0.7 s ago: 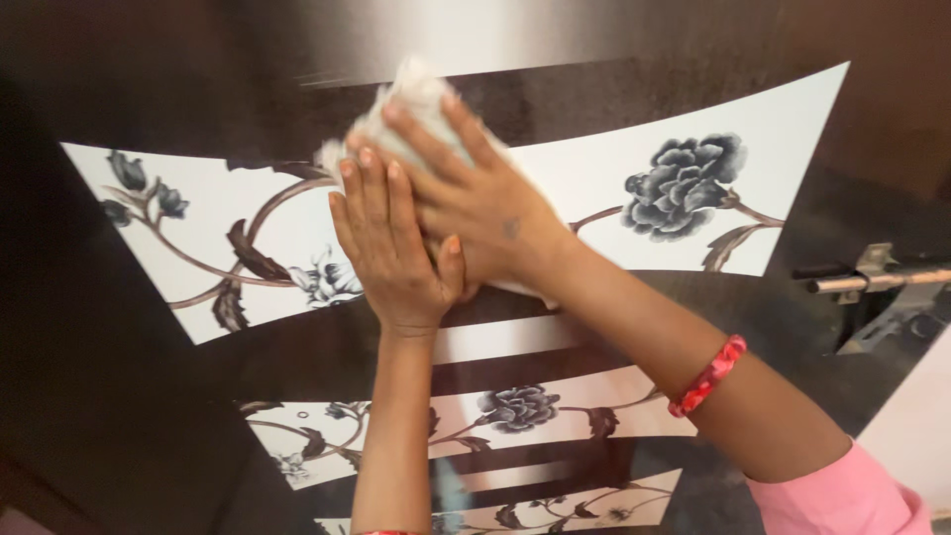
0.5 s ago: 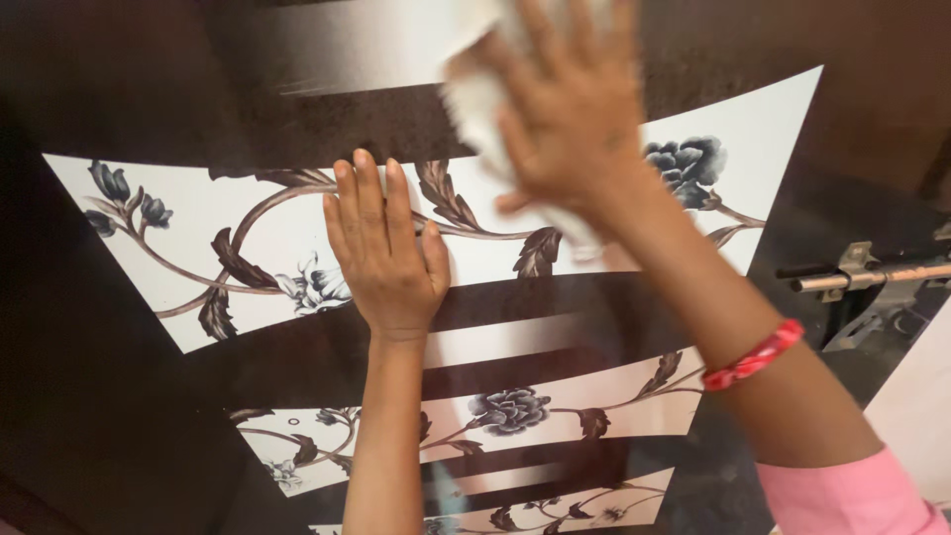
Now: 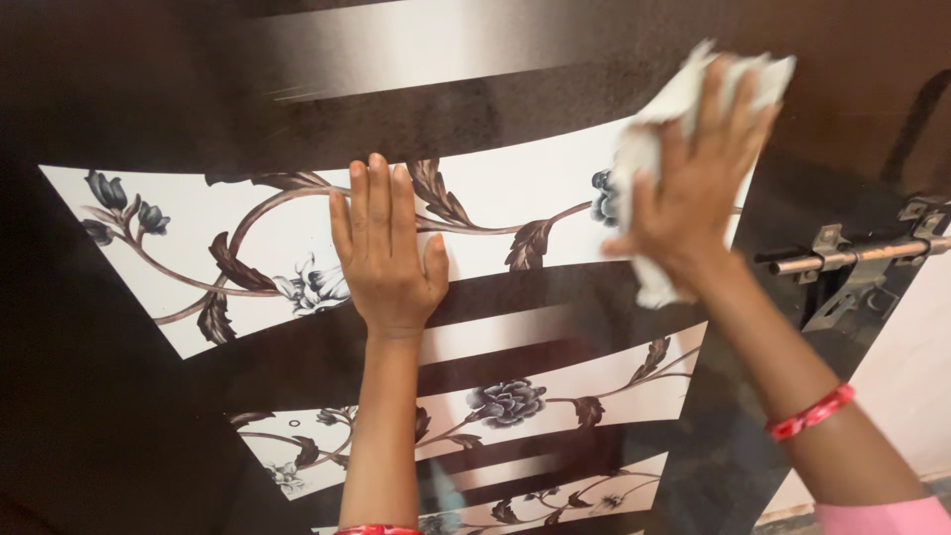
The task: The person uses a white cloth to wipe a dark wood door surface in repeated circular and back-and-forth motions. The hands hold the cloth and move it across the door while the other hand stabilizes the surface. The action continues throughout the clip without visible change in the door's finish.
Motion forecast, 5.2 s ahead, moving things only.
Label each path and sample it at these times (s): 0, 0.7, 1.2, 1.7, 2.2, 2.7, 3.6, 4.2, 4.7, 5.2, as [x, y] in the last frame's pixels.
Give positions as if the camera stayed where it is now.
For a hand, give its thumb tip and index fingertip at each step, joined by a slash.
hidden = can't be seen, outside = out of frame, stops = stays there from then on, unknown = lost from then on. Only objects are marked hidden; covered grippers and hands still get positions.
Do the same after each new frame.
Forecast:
white cloth: [684, 156] [570, 86] [604, 213] [650, 108] [692, 267] [599, 250] [727, 165] [594, 177] [466, 136] [761, 123]
left hand: [433, 226]/[395, 167] [412, 221]/[394, 167] stops
right hand: [638, 168]/[650, 109] [552, 87]/[547, 3] [561, 255]/[554, 203] [626, 116]/[621, 33] [683, 252]/[707, 208] [540, 257]/[601, 197] [712, 154]/[759, 98] [566, 189]/[580, 131] [443, 154]/[421, 89] [763, 88]/[814, 17]

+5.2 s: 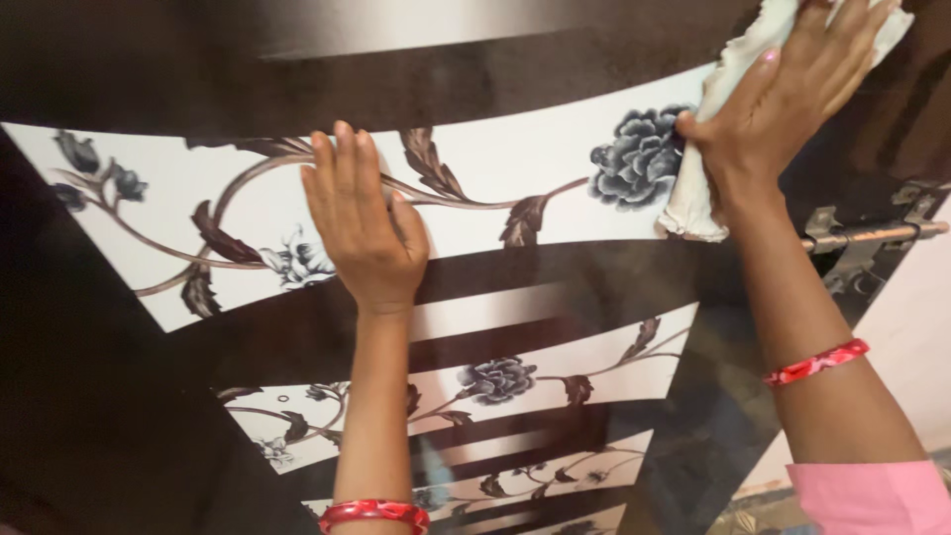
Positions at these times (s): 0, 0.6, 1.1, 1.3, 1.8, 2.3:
white cloth: [758, 97] [378, 136] [687, 86] [771, 102] [459, 186] [723, 157]
left hand: [389, 194]/[358, 134] [385, 198]/[315, 143] [384, 195]/[358, 137] [383, 194]/[359, 137] [387, 198]/[358, 138] [387, 193]/[368, 136]
right hand: [762, 60]/outside [362, 219]/[298, 147] [691, 34]/outside [778, 54]/outside [405, 232]/[389, 178] [693, 160]/[727, 88]

